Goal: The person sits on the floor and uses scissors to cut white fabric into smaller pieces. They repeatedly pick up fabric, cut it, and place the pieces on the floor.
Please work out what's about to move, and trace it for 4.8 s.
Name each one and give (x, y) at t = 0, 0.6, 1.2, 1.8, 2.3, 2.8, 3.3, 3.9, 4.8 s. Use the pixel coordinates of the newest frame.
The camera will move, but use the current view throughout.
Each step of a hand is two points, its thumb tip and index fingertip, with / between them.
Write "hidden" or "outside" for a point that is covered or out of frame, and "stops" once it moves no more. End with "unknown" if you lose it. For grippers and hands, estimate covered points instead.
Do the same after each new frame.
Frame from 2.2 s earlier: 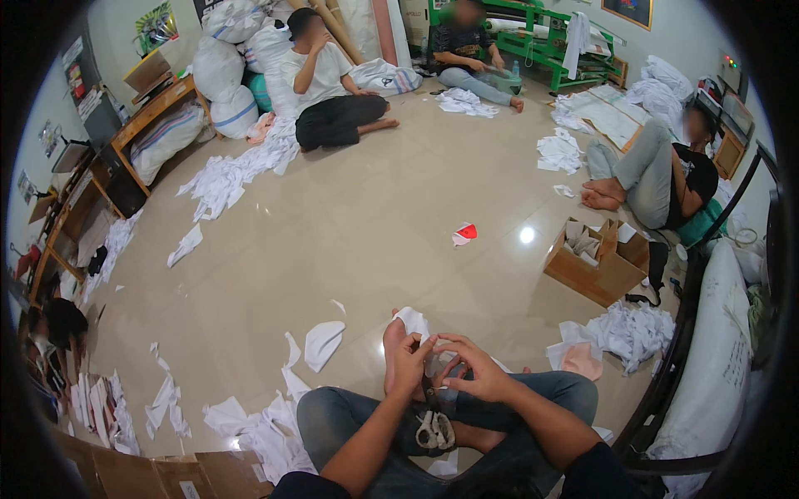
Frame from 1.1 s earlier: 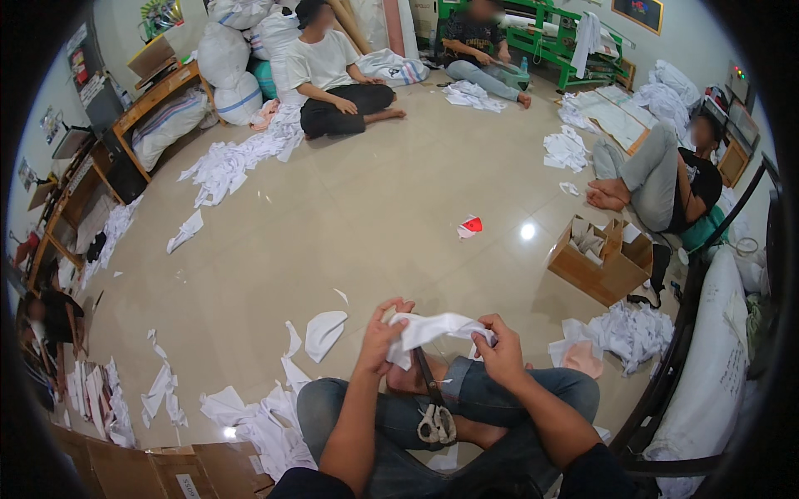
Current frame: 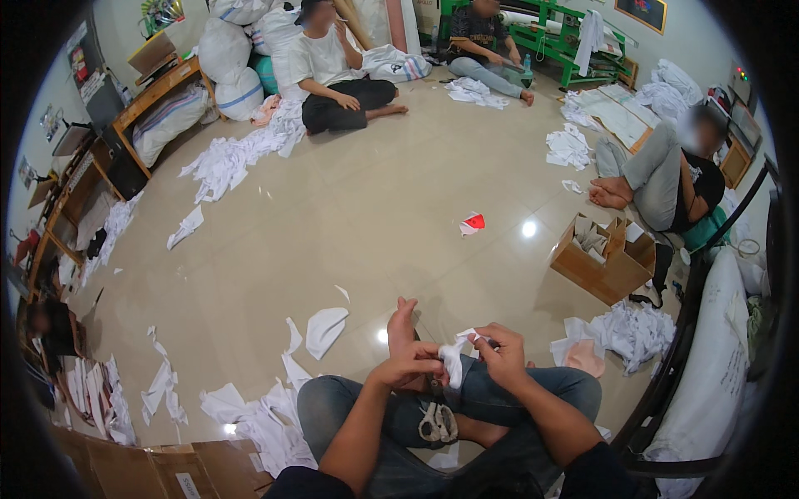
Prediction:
white fabric scrap: (453, 361) (452, 372) (437, 333) (441, 336) (436, 332) (444, 326) (452, 332) (458, 344) (457, 350)
left hand: (436, 367)/(456, 362) (459, 363)/(461, 372) (414, 317)/(423, 307) (415, 316)/(426, 310) (402, 317)/(410, 310) (435, 331)/(435, 307) (457, 341)/(447, 324) (454, 345)/(454, 339) (455, 349)/(451, 340)
right hand: (474, 337)/(470, 333) (460, 354)/(456, 348) (461, 354)/(464, 352) (461, 353)/(468, 326) (462, 346)/(464, 339) (465, 343)/(465, 337) (464, 342)/(466, 336) (464, 343)/(467, 331) (460, 356)/(461, 325)

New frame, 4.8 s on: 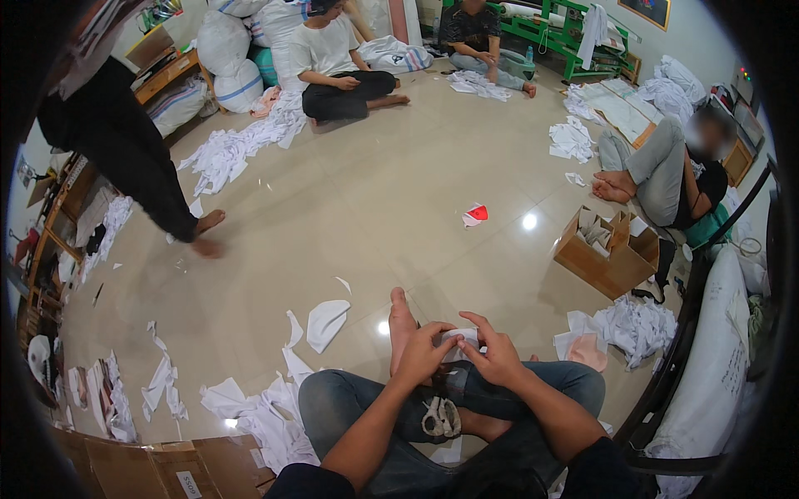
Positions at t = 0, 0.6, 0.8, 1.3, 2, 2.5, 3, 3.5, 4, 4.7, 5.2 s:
white fabric scrap: (461, 339) (465, 331) (466, 336) (464, 336) (460, 343) (459, 339) (462, 339) (445, 323) (455, 330) (424, 321) (444, 338)
left hand: (459, 338)/(455, 329) (458, 336)/(457, 324) (454, 340)/(452, 331) (451, 335)/(448, 331) (451, 332)/(451, 327) (452, 336)/(455, 328) (454, 333)/(451, 332) (428, 310)/(424, 316) (450, 327)/(448, 324) (413, 308)/(410, 303) (445, 329)/(442, 332)
right hand: (463, 345)/(465, 314) (465, 339)/(463, 310) (463, 340)/(464, 311) (462, 341)/(460, 306) (459, 344)/(454, 320) (458, 350)/(453, 319) (456, 352)/(453, 318) (471, 331)/(472, 324) (463, 342)/(464, 326) (458, 358)/(456, 342) (457, 353)/(460, 347)

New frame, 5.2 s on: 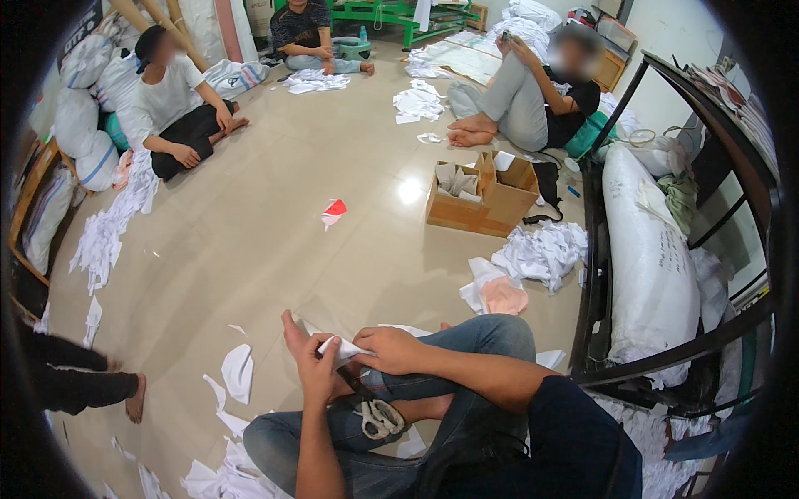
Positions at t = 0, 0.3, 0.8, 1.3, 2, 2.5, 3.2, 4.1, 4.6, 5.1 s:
white fabric scrap: (341, 349) (336, 341) (332, 335) (324, 342) (318, 342) (300, 348) (297, 348) (296, 348) stops
left hand: (338, 341)/(337, 344) (313, 335)/(314, 334) (316, 335)/(307, 323) (289, 334)/(289, 337) (300, 343)/(284, 325) (344, 354)/(341, 343) (343, 357)/(340, 350) (343, 354)/(339, 348) (349, 354)/(344, 352) (350, 353)/(347, 348)

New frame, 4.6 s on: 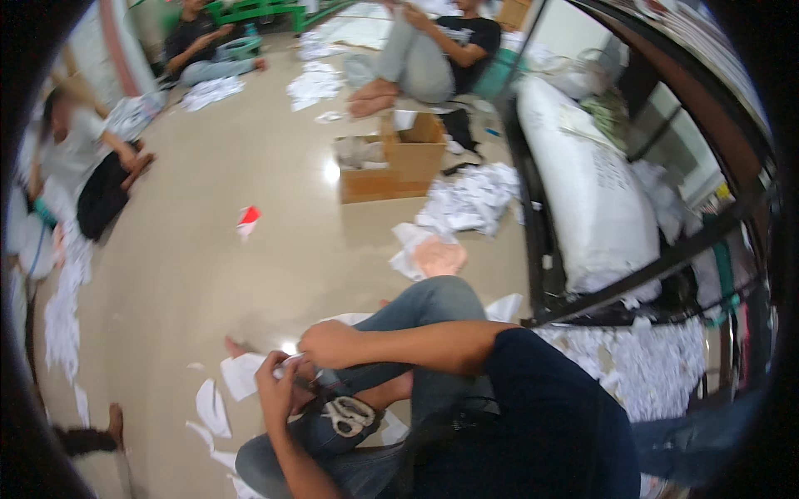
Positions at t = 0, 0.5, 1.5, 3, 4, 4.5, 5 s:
white fabric scrap: (247, 372) (244, 375) (248, 376) (284, 316) (264, 363) (278, 351) (302, 350)
left hand: (297, 361)/(292, 360) (297, 359)/(293, 355) (299, 359)/(293, 353) (263, 362)/(257, 345) (234, 356)/(230, 340) (270, 349)/(256, 333) (288, 348)/(296, 337)
right hand: (309, 360)/(315, 354) (306, 355)/(301, 349) (305, 349)/(308, 345) (310, 274)/(304, 279) (314, 367)/(318, 361) (295, 363)/(295, 357) (296, 319)/(298, 327)

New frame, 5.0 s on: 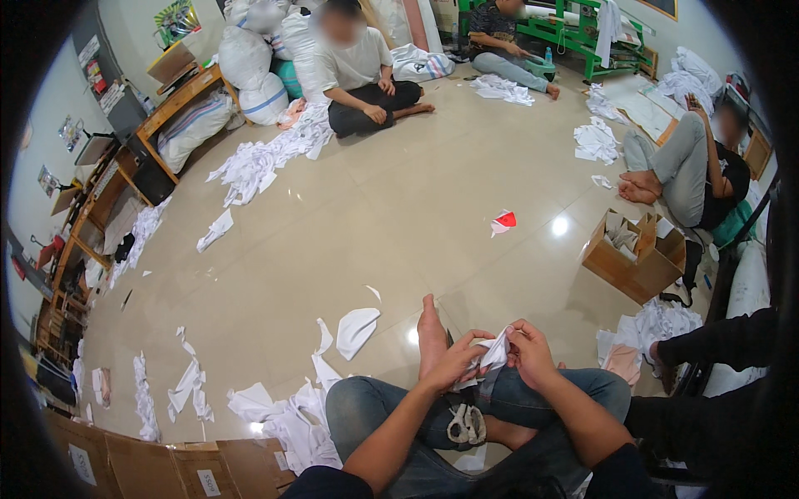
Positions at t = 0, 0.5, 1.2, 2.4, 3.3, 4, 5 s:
white fabric scrap: (492, 353) (487, 333) (473, 338) (477, 343) (458, 341) (453, 347) (490, 356)
left hand: (485, 344)/(494, 340) (462, 324)/(459, 307) (457, 331)/(454, 301) (471, 326)/(464, 307) (453, 319)/(459, 307) (456, 324)/(439, 302) (482, 349)/(487, 364)
right hand: (509, 328)/(505, 334) (533, 312)/(529, 319) (502, 351)/(505, 339) (497, 350)/(501, 343) (482, 369)/(485, 360) (488, 369)/(484, 353) (492, 343)/(488, 334)

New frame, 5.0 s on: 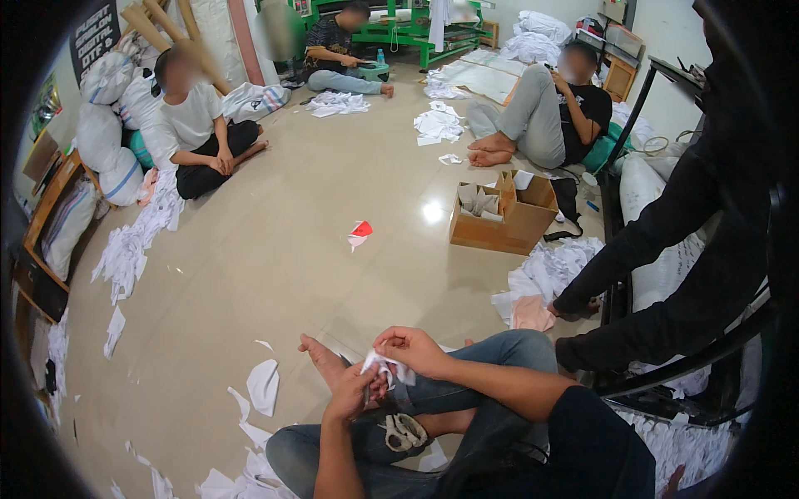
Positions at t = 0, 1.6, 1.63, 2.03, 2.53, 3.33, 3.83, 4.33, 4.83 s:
white fabric scrap: (386, 364) (374, 362) (373, 363) (366, 361) (383, 363) (380, 363) (377, 342) (345, 343) (338, 346)
left hand: (374, 361)/(386, 373) (378, 360)/(378, 357) (377, 360)/(377, 357) (359, 350)/(357, 342) (379, 368)/(377, 342) (370, 375)/(357, 331) (362, 362)/(343, 325) (351, 349)/(330, 329) (380, 374)/(357, 346)
right hand: (381, 353)/(374, 346) (384, 359)/(387, 350) (384, 359)/(386, 350) (379, 363)/(365, 346) (388, 342)/(384, 338) (387, 336)/(386, 327) (378, 355)/(384, 363) (386, 391)/(389, 383) (374, 309)/(370, 268)

